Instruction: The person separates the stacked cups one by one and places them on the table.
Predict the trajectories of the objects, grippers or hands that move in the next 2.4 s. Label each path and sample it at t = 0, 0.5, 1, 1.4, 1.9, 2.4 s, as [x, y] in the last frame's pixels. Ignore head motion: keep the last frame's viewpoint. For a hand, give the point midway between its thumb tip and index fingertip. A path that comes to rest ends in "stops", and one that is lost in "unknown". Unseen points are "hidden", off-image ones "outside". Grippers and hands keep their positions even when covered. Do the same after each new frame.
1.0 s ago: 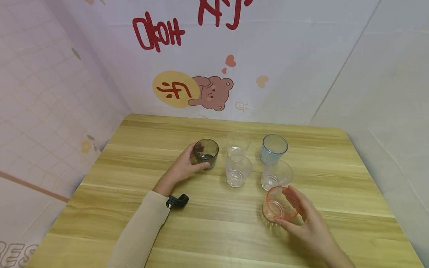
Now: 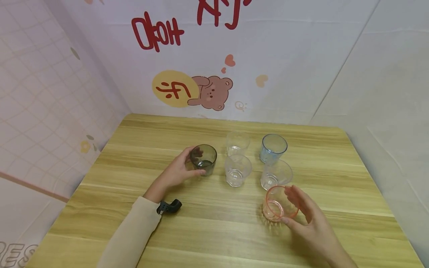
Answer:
dark smoky glass cup: [203, 159] [204, 166] [209, 174] [215, 182] [224, 193] [230, 196]
left hand: [203, 160] [204, 168] [209, 176] [214, 184] [223, 194] [230, 197]
right hand: [289, 204] [298, 198] [301, 194] [303, 192] [302, 189] [298, 187]

